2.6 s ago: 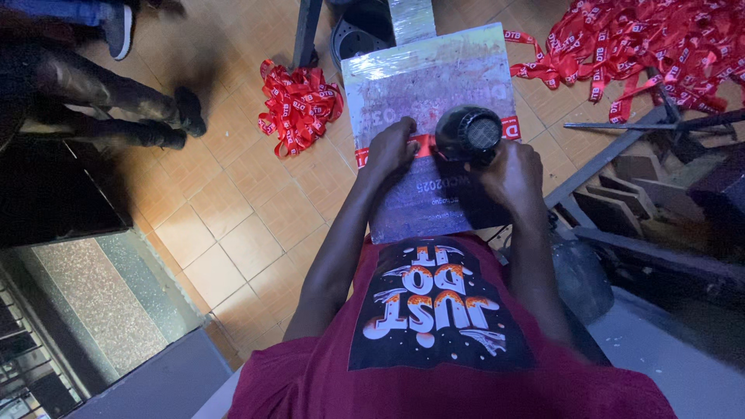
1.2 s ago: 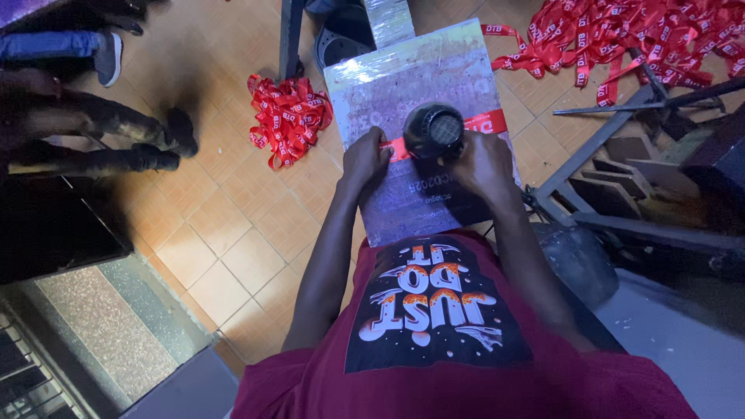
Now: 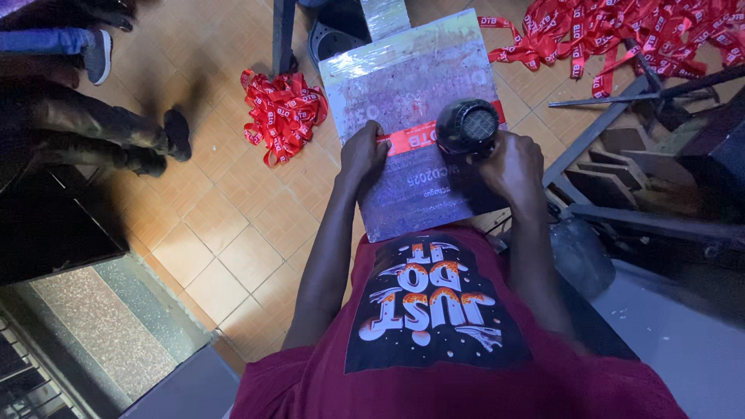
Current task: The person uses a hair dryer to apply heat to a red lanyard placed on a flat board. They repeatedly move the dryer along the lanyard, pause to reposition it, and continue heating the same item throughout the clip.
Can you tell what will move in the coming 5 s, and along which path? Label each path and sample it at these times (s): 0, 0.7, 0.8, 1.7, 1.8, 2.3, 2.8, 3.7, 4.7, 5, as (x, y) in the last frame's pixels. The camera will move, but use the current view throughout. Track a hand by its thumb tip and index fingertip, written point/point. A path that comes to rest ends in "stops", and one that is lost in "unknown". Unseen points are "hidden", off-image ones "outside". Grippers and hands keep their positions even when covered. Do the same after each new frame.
black hair dryer: (467, 128) (469, 127) (473, 126) (467, 133) (461, 135) (480, 122) (478, 110) (480, 115) (446, 132) (462, 132)
left hand: (390, 143)/(380, 135) (392, 145)/(383, 134) (392, 145)/(382, 135) (401, 149)/(392, 133) (408, 145)/(403, 129) (375, 151)/(366, 140) (399, 138)/(392, 135) (399, 139)/(393, 130) stops
right hand: (476, 153)/(487, 152) (475, 156)/(487, 153) (475, 156)/(490, 154) (469, 163)/(486, 158) (465, 163)/(479, 157) (477, 152)/(496, 148) (487, 137)/(497, 134) (486, 143)/(497, 143) (461, 155)/(467, 154) (475, 155)/(485, 154)

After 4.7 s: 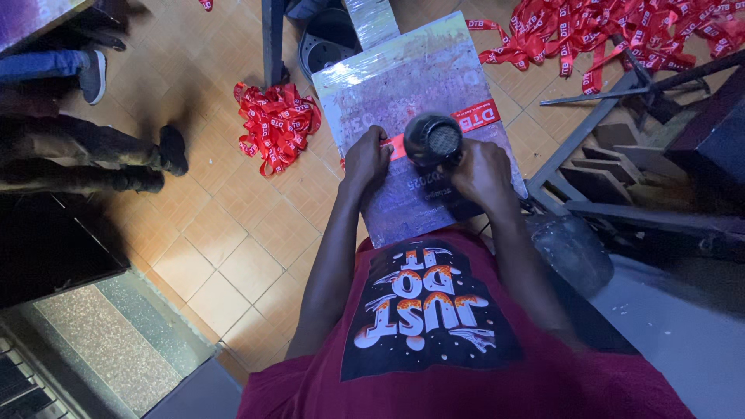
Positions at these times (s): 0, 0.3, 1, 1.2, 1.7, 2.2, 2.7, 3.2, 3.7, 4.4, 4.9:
black hair dryer: (433, 140) (449, 139) (456, 130) (452, 133) (451, 136) (465, 122) (459, 121) (436, 135) (440, 136) (462, 128) (452, 129)
red printed lanyard: (398, 147) (409, 142) (413, 141) (407, 145) (408, 144) (415, 142) (415, 140) (398, 147) (402, 147) (416, 143) (410, 145)
left hand: (392, 146)/(384, 136) (387, 145)/(383, 138) (401, 141)/(391, 133) (369, 157)/(360, 154) (388, 150)/(382, 140) (393, 151)/(380, 141) (392, 152)/(379, 140) (392, 153)/(380, 141) (394, 152)/(385, 141) (379, 160)/(374, 148) (397, 151)/(390, 137)
right hand: (449, 161)/(455, 160) (463, 161)/(473, 159) (458, 155)/(475, 151) (460, 155)/(472, 155) (457, 162)/(471, 157) (471, 147)/(484, 145) (473, 148)/(481, 143) (447, 163)/(457, 153) (454, 166)/(463, 157) (470, 159)/(482, 151) (461, 161)/(474, 151)

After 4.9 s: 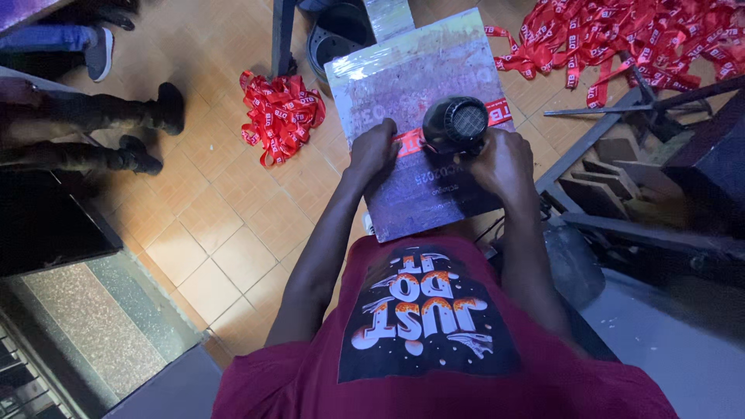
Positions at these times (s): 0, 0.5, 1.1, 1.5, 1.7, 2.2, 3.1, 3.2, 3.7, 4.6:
black hair dryer: (455, 126) (455, 131) (470, 126) (476, 122) (470, 125) (458, 128) (449, 128) (450, 128) (460, 127) (457, 127)
left hand: (399, 145)/(393, 131) (390, 139)/(386, 136) (395, 141)/(389, 135) (386, 144)/(380, 138) (381, 144)/(374, 137) (391, 140)/(386, 135) (391, 143)/(386, 137) (390, 143)/(386, 138) (391, 142)/(385, 138) (385, 145)/(381, 139)
right hand: (461, 158)/(475, 149) (465, 156)/(474, 152) (474, 154)/(485, 150) (483, 154)/(493, 151) (479, 155)/(488, 153) (471, 158)/(476, 154) (457, 158)/(466, 151) (456, 158)/(464, 152) (465, 157)/(475, 153) (460, 159)/(472, 151)

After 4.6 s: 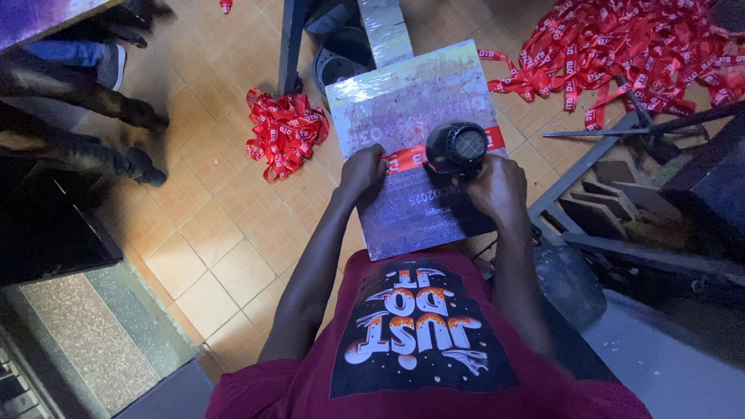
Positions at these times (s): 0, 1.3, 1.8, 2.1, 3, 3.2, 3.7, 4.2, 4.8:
black hair dryer: (456, 149) (451, 151) (416, 149) (415, 158) (468, 143) (438, 146) (463, 149) (434, 150) (440, 148)
red printed lanyard: (414, 157) (410, 158) (451, 145) (451, 148) (421, 158) (403, 160) (419, 158) (401, 160) (404, 161)
right hand: (459, 179)/(471, 172) (457, 182)/(467, 174) (424, 177)/(434, 168) (423, 184)/(435, 174) (469, 174)/(482, 166) (445, 174)/(455, 165) (470, 179)/(479, 173) (440, 181)/(453, 170) (456, 176)/(461, 168)

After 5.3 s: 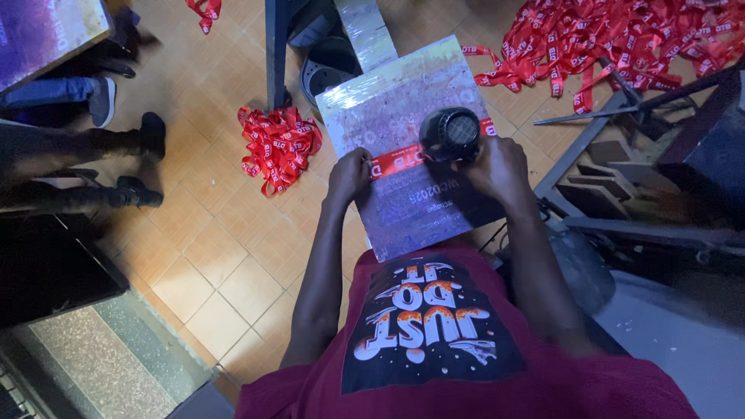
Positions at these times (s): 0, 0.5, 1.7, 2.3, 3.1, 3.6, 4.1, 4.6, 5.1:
black hair dryer: (449, 135) (461, 129) (434, 143) (432, 147) (452, 148) (452, 139) (424, 153) (448, 143) (441, 146)
red printed lanyard: (410, 157) (414, 160) (398, 160) (399, 159) (409, 154) (410, 154) (391, 160) (407, 156) (401, 159)
left hand: (369, 163)/(369, 161) (384, 165)/(381, 155) (385, 163)/(375, 156) (396, 169)/(378, 155) (395, 171)/(378, 153) (390, 161)/(378, 153) stops
right hand: (457, 162)/(469, 156) (465, 160)/(478, 151) (438, 172)/(451, 161) (442, 174)/(452, 166) (465, 171)/(477, 165) (464, 165)/(475, 159) (429, 177)/(444, 172) (460, 164)/(471, 161) (459, 169)/(463, 164)

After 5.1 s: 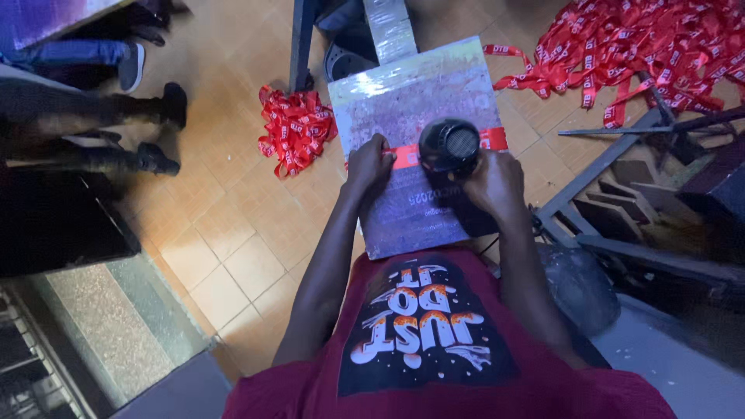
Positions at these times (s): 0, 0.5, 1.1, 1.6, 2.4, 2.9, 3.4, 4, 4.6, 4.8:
black hair dryer: (448, 147) (456, 142) (463, 136) (456, 139) (457, 132) (418, 155) (483, 146) (443, 181) stops
red printed lanyard: (410, 155) (415, 155) (417, 152) (417, 153) (418, 152) (452, 145) (422, 153) (434, 147) (434, 146) (419, 145)
left hand: (394, 155)/(385, 149) (391, 160)/(384, 152) (382, 156)/(378, 150) (395, 152)/(390, 145) (378, 155)/(372, 150) (382, 158)/(378, 153) (383, 157)/(379, 150) (379, 157)/(379, 153) (383, 153)/(377, 155) (384, 143)/(380, 147)
right hand: (463, 173)/(469, 168) (462, 171)/(474, 165) (473, 163)/(480, 162) (467, 165)/(476, 163) (458, 159)/(476, 157) (427, 182)/(440, 173) (467, 178)/(490, 160) (436, 209)/(440, 197) (484, 132)/(489, 134) (434, 127)/(438, 123)

